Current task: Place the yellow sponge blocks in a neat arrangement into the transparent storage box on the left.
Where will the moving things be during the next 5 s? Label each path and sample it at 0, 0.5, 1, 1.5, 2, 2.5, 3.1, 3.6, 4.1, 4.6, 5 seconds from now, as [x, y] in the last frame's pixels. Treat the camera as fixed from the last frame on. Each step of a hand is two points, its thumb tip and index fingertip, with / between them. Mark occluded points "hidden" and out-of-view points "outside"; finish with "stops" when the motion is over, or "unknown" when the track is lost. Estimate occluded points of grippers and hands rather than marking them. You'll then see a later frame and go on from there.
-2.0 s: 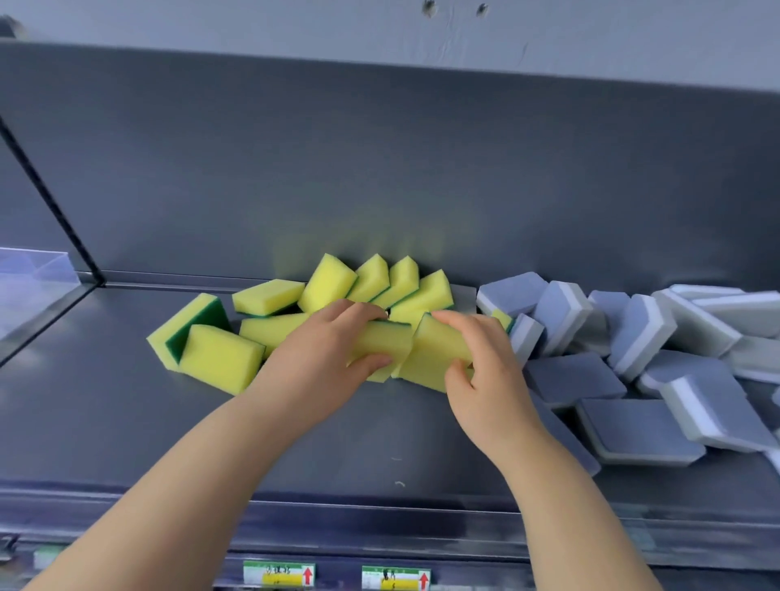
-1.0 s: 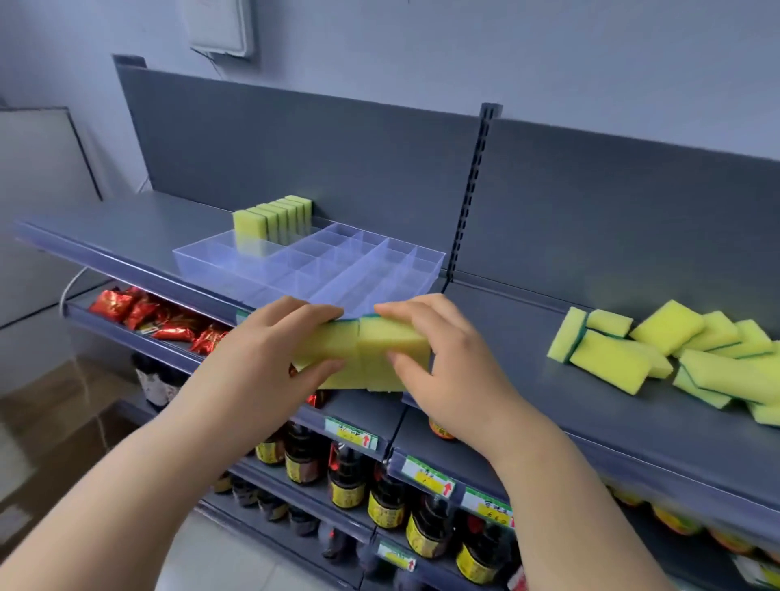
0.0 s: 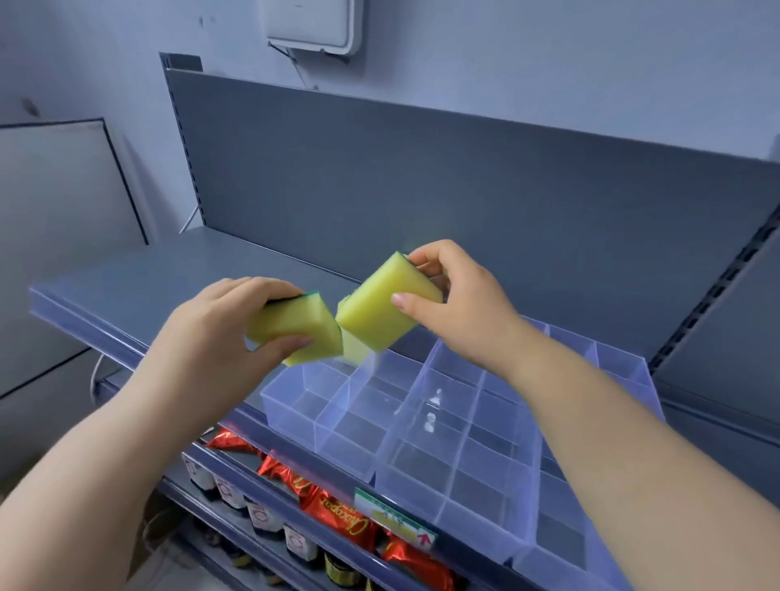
yellow sponge with green backing: [296, 328] [277, 294] [280, 288] [298, 302] [325, 332] [334, 358] [329, 354] stops
yellow sponge with green backing: [388, 302] [368, 308] [352, 329] [349, 356] [374, 334] [354, 321] stops
left hand: [303, 346]/[299, 302] [276, 295]/[277, 262] [272, 288]/[278, 255] [289, 299]/[303, 260] [319, 324]/[335, 293] [324, 367]/[327, 339] [373, 377]/[398, 367] outside outside outside outside
right hand: [394, 293]/[403, 263] [369, 297]/[378, 270] [347, 314]/[355, 285] [359, 334]/[349, 314] [396, 329]/[363, 315] [390, 336]/[358, 314] [422, 390]/[419, 350] unknown

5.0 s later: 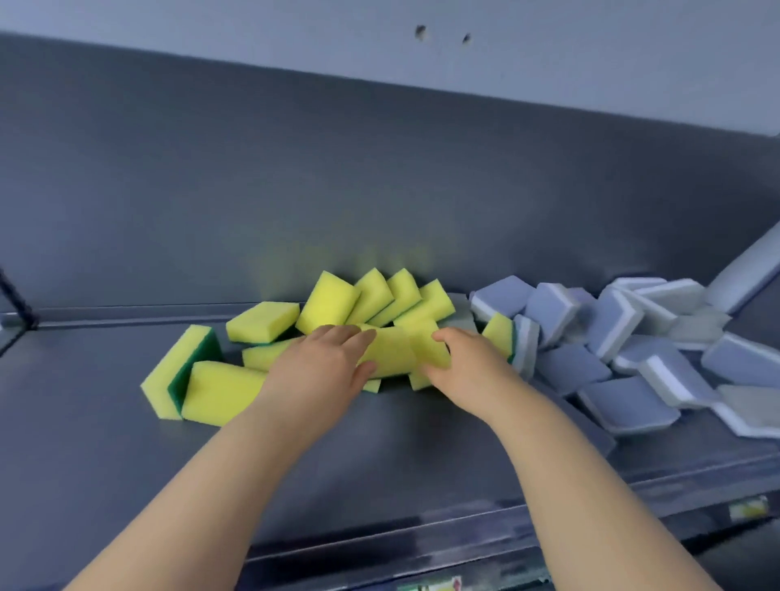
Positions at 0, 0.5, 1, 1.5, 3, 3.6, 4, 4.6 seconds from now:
yellow sponge with green backing: [427, 350] [419, 346] [436, 316] [460, 335] hidden hidden hidden hidden
left hand: [374, 362]/[376, 326] [407, 362]/[391, 300] [402, 355]/[373, 322] [426, 348]/[413, 310] unknown
right hand: [418, 361]/[433, 327] [410, 372]/[438, 317] [436, 335]/[444, 306] [468, 330]/[458, 293] unknown

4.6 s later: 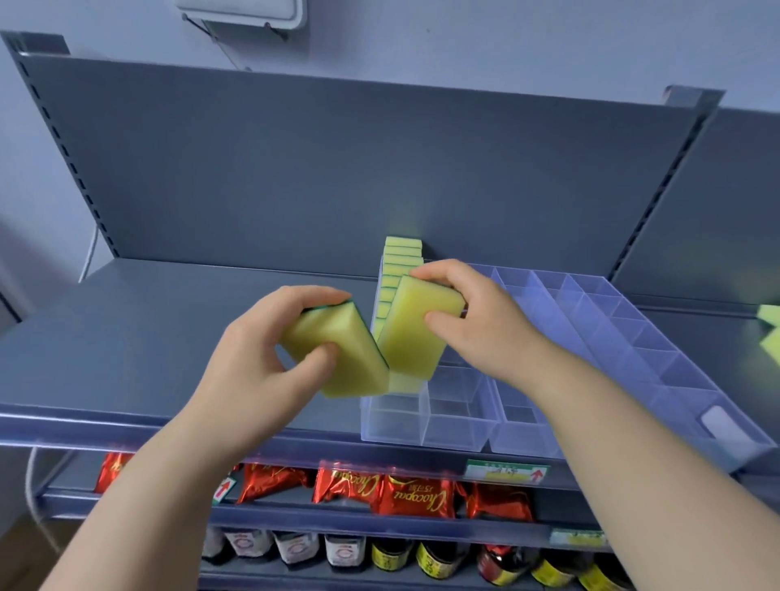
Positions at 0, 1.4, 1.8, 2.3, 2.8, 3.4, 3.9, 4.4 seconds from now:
yellow sponge with green backing: [339, 350] [386, 362] [398, 378] [402, 394] [397, 402] [392, 383] hidden hidden
yellow sponge with green backing: [418, 327] [420, 343] [421, 340] [413, 344] [401, 350] [401, 350] hidden hidden
left hand: [329, 350]/[352, 297] [385, 353]/[400, 312] [390, 363]/[415, 331] [393, 389]/[404, 368] [399, 375]/[412, 372] [543, 368]/[532, 356] outside outside
right hand: [430, 311]/[406, 270] [457, 328]/[401, 337] [458, 325]/[416, 340] [461, 328]/[394, 334] [412, 355]/[392, 342] [561, 365]/[541, 335] outside outside

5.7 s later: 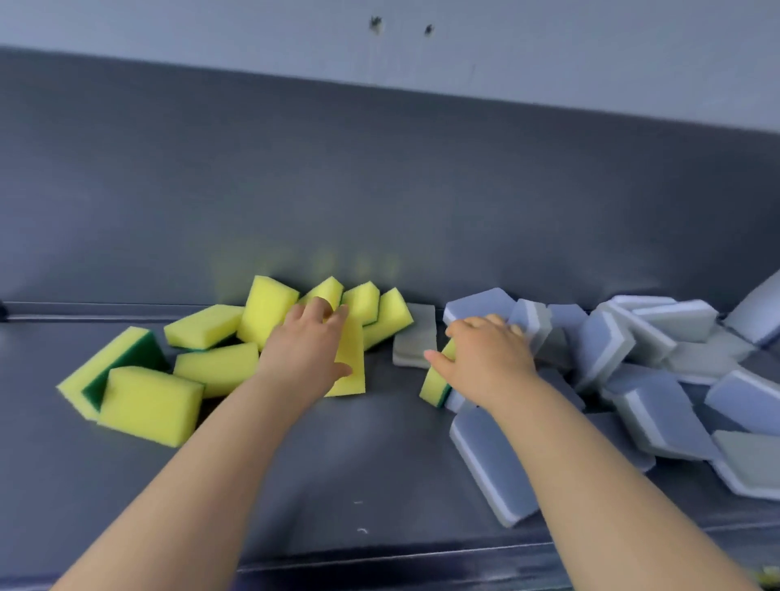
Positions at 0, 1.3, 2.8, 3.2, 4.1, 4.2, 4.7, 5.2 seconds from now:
yellow sponge with green backing: [345, 358] [373, 375] hidden outside outside outside outside outside
yellow sponge with green backing: [440, 374] [424, 368] outside outside outside outside outside outside
left hand: [356, 360]/[344, 294] [382, 366]/[384, 320] unknown
right hand: [428, 346]/[450, 333] [423, 352]/[421, 320] outside outside outside outside outside outside

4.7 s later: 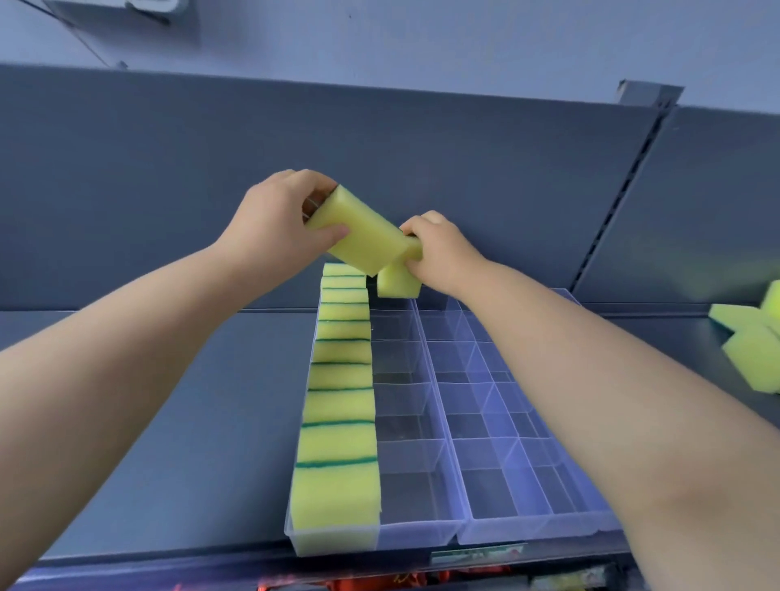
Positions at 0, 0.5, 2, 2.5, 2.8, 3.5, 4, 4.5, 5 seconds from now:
yellow sponge with green backing: [358, 230] [357, 239] [390, 286] [392, 284] [392, 287] [390, 300] [385, 308] stops
yellow sponge with green backing: [400, 271] [390, 275] hidden hidden hidden hidden [384, 272] stops
left hand: [346, 226]/[336, 186] [346, 234]/[334, 192] [393, 266]/[399, 241] [393, 263]/[402, 242] [383, 270]/[404, 248] [391, 279]/[402, 265] [376, 273]/[384, 274] [381, 283]/[387, 270] [531, 511]/[531, 435]
right hand: [410, 256]/[396, 242] [390, 265]/[395, 246] [441, 265]/[404, 272] [440, 269]/[410, 281] [442, 264]/[405, 275] [434, 262]/[398, 270] [401, 273]/[391, 276] [400, 284]/[394, 271] [527, 483]/[522, 415]

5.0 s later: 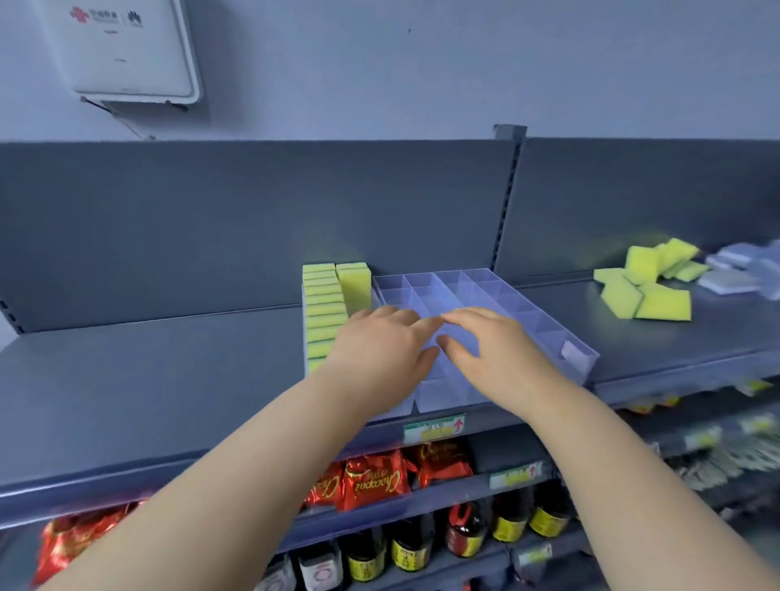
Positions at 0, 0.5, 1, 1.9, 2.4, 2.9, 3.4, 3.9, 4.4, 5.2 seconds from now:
yellow sponge with green backing: [664, 305] [664, 305] [664, 305] [670, 303] [710, 280] [700, 274] [729, 266] [741, 280] [732, 351] [409, 279]
yellow sponge with green backing: [680, 251] [680, 251] [680, 251] [680, 251] [678, 258] [682, 254] [730, 260] [739, 267] [711, 319] [423, 259]
left hand: [439, 338]/[441, 313] [612, 444]/[604, 418] outside [676, 301]/[681, 270] [724, 269]/[706, 255] [719, 269]/[703, 250] [747, 262]/[735, 246] [763, 279]/[752, 255] [777, 350]/[746, 313] [424, 286]/[415, 255]
right hand: [439, 332]/[437, 307] [684, 455]/[675, 425] outside [775, 277]/[758, 270] [708, 246]/[702, 242] [713, 239]/[698, 230] [762, 256]/[749, 240] outside/[762, 246] [768, 322]/[759, 292] [441, 248]/[422, 226]

